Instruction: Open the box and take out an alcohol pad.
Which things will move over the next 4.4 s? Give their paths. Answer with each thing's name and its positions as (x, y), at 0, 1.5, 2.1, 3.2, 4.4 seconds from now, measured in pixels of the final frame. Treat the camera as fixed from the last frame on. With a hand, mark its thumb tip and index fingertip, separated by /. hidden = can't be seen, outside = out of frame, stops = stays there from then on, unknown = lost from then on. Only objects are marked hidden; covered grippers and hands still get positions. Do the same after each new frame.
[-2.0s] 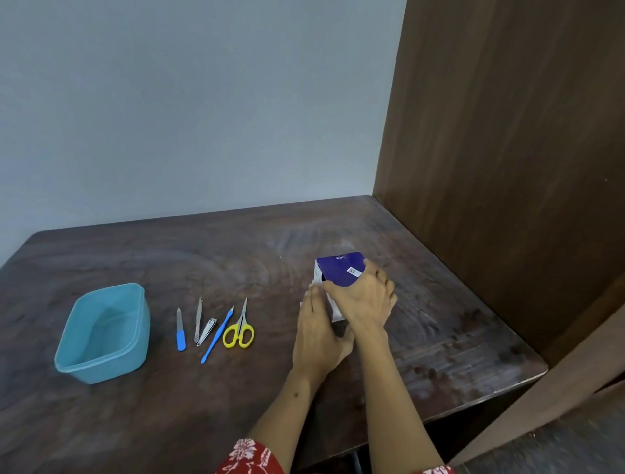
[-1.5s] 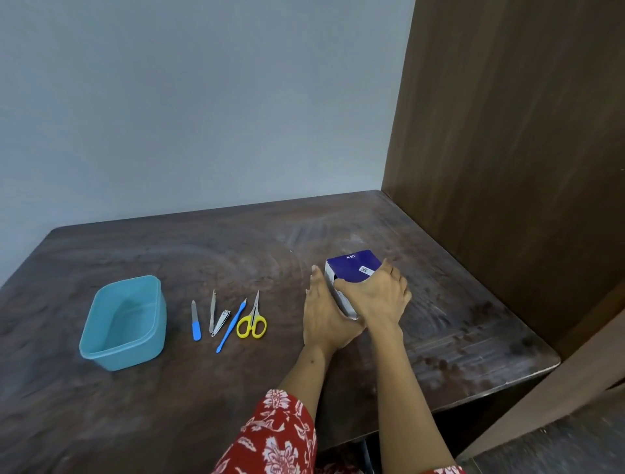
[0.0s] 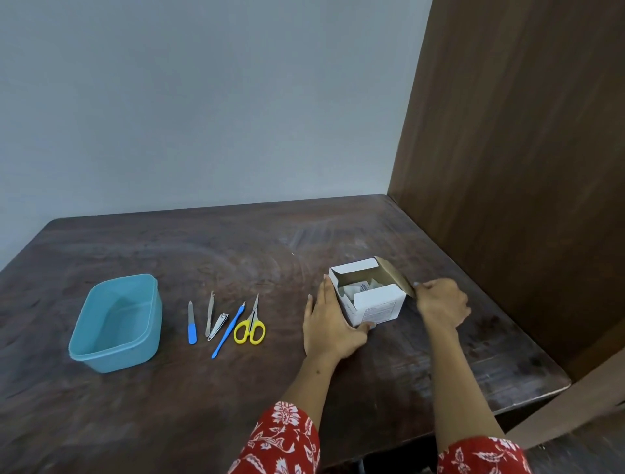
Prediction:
small white alcohol pad: hidden (364, 271) (364, 272) (402, 257) hidden
right hand: (420, 284)/(422, 286) (370, 270)/(361, 269) (358, 276)/(363, 265) (406, 258)/(408, 248) (356, 278)/(357, 271)

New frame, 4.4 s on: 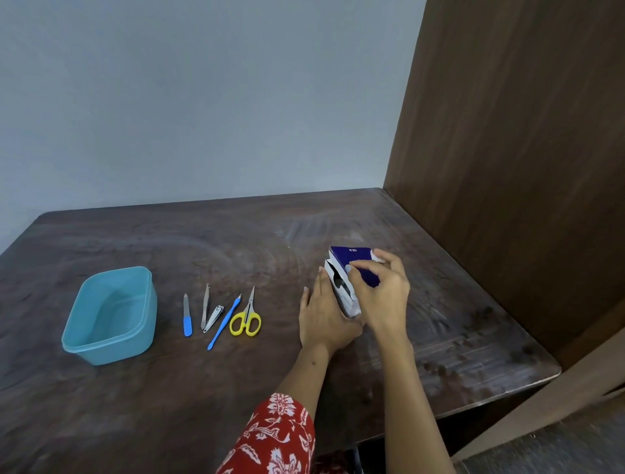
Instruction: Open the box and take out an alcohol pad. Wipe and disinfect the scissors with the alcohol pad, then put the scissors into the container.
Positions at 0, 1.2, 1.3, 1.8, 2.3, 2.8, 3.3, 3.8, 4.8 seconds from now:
small white alcohol pad: hidden (279, 311) (268, 321) (268, 314) (269, 308) (269, 302) (262, 292) (256, 289) (241, 293)
yellow-handled scissors: (247, 315) (247, 315) (247, 315) (250, 309) (253, 282) (244, 292) (238, 294) (243, 296) (244, 302)
left hand: (365, 309)/(327, 263) (208, 366)/(225, 346) (196, 374)/(217, 352) (210, 326)/(221, 308) (236, 307)/(227, 274) (242, 311)/(236, 293) (237, 311)/(230, 295) (242, 313)/(235, 298) (244, 319)/(241, 313)
right hand: (352, 269)/(352, 263) (257, 322)/(273, 300) (248, 329)/(262, 313) (234, 320)/(256, 326) (257, 286)/(257, 286) (247, 293)/(249, 295) (267, 299)/(287, 263) (255, 291)/(258, 285) (252, 296)/(251, 288)

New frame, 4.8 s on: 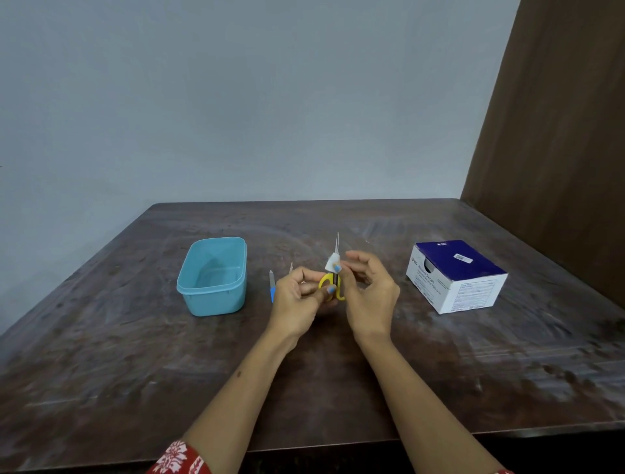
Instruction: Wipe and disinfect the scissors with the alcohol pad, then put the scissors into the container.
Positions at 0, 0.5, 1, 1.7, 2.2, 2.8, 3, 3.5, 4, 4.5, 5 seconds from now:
small white alcohol pad: (333, 262) (333, 261) (340, 258) (339, 258) (341, 258) (338, 259) (347, 257) (344, 259) (349, 259) (344, 260) (336, 265)
yellow-handled scissors: (334, 274) (334, 276) (341, 279) (339, 280) (340, 281) (335, 280) (344, 283) (342, 280) (345, 285) (341, 280) (335, 273)
left hand: (333, 290)/(331, 283) (336, 292)/(337, 276) (339, 294)/(339, 280) (337, 294)/(340, 281) (338, 295)/(342, 280) (331, 293)/(339, 278) (341, 297)/(344, 283) (337, 293)/(343, 277) (338, 297)/(345, 285) (334, 292)/(340, 277) (331, 288)/(335, 269)
right hand: (342, 267)/(345, 256) (343, 268)/(340, 256) (351, 263)/(346, 253) (344, 262)/(345, 252) (346, 260)/(348, 251) (339, 263)/(344, 255) (350, 258)/(353, 249) (347, 261)/(351, 249) (352, 258)/(356, 249) (347, 260)/(350, 253) (340, 266)/(339, 259)

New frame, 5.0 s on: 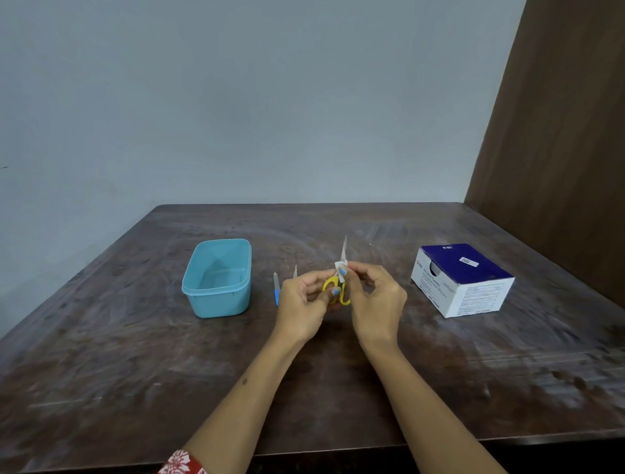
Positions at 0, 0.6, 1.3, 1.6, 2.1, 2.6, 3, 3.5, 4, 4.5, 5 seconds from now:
small white alcohol pad: (341, 268) (341, 271) (336, 274) (339, 272) (327, 270) (333, 272) (331, 272) (330, 277) (334, 272) (321, 286) (325, 280)
yellow-handled scissors: (340, 276) (331, 263) (325, 263) (328, 263) (328, 266) (334, 267) (333, 269) (332, 265) (339, 273) (329, 262) (329, 263)
left hand: (336, 291)/(340, 271) (322, 271)/(328, 258) (318, 271)/(323, 257) (319, 271)/(324, 259) (322, 276)/(329, 264) (329, 282)/(338, 269) (328, 284)/(338, 270) (324, 282)/(335, 268) (333, 285)/(343, 268) (322, 281)/(328, 263) (323, 278)/(328, 264)
right hand: (345, 268)/(344, 261) (348, 274)/(344, 261) (342, 276)/(338, 265) (343, 273)/(341, 262) (337, 276)/(332, 268) (344, 278)/(337, 270) (339, 278)/(335, 275) (335, 280)/(334, 280) (340, 276)/(336, 272) (324, 286)/(323, 289) (332, 281)/(330, 279)

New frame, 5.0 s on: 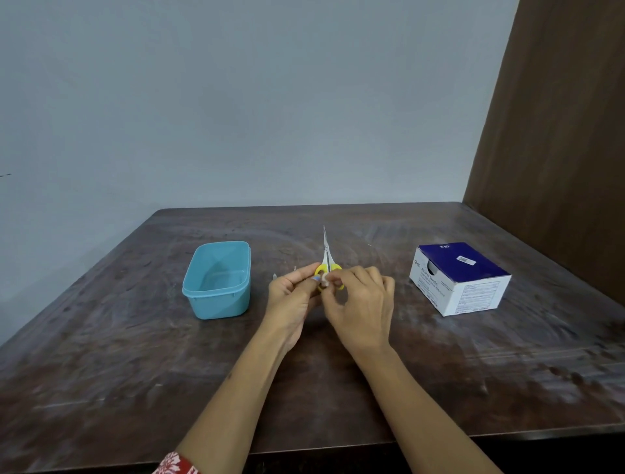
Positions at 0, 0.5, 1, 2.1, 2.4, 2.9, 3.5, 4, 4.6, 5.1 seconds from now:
small white alcohol pad: (323, 281) (326, 281) (328, 277) (335, 267) (337, 273) (331, 270) (329, 281) (317, 289) (328, 273) (331, 265)
yellow-handled scissors: (327, 264) (330, 268) (329, 265) (328, 263) (323, 259) (332, 266) (323, 260) (310, 259) (328, 274) (333, 274)
left hand: (321, 278)/(326, 264) (324, 284)/(329, 270) (322, 281)/(328, 268) (322, 278)/(328, 266) (320, 273)/(323, 262) (327, 279)/(333, 266) (314, 274)/(315, 262) (317, 265)/(322, 260) (326, 273)/(340, 270) (327, 272)/(343, 273)
right hand: (330, 281)/(329, 279) (332, 282)/(329, 278) (332, 275)/(331, 275) (343, 269)/(341, 266) (340, 277)/(340, 270) (339, 273)/(338, 270) (334, 282)/(331, 277) (323, 287)/(317, 282) (337, 274)/(332, 270) (340, 272)/(336, 268)

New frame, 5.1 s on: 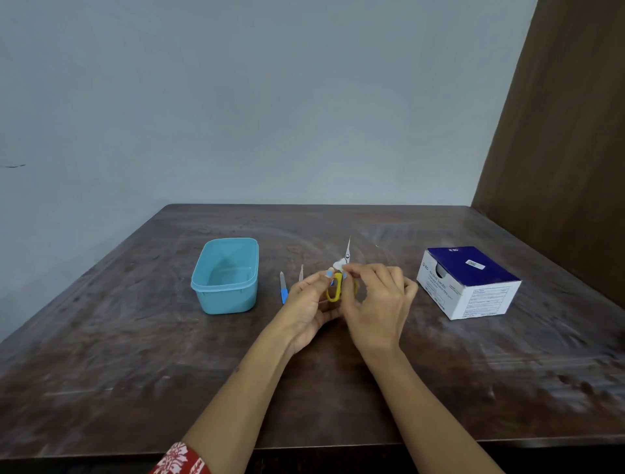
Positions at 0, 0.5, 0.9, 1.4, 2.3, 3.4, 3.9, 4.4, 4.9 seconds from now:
small white alcohol pad: (340, 265) (347, 268) (346, 265) (353, 262) (352, 263) (352, 264) (351, 264) (357, 263) (362, 261)
yellow-handled scissors: (342, 274) (342, 274) (345, 275) (351, 281) (351, 283) (351, 287) (348, 286) (352, 292) (355, 294)
left hand: (336, 271)/(351, 273) (335, 269)/(351, 272) (334, 269)/(351, 273) (343, 280)/(359, 278) (345, 283)/(357, 276) (346, 291)/(353, 281) (344, 292)/(347, 278) (344, 295)/(349, 284) (348, 296)/(353, 284)
right hand: (349, 272)/(344, 268) (348, 275)/(352, 259) (350, 274)/(347, 264) (360, 271)/(357, 261) (357, 267)/(359, 260) (356, 269)/(358, 266) (356, 269)/(358, 267) (363, 266)/(365, 265) (366, 265)/(375, 259)

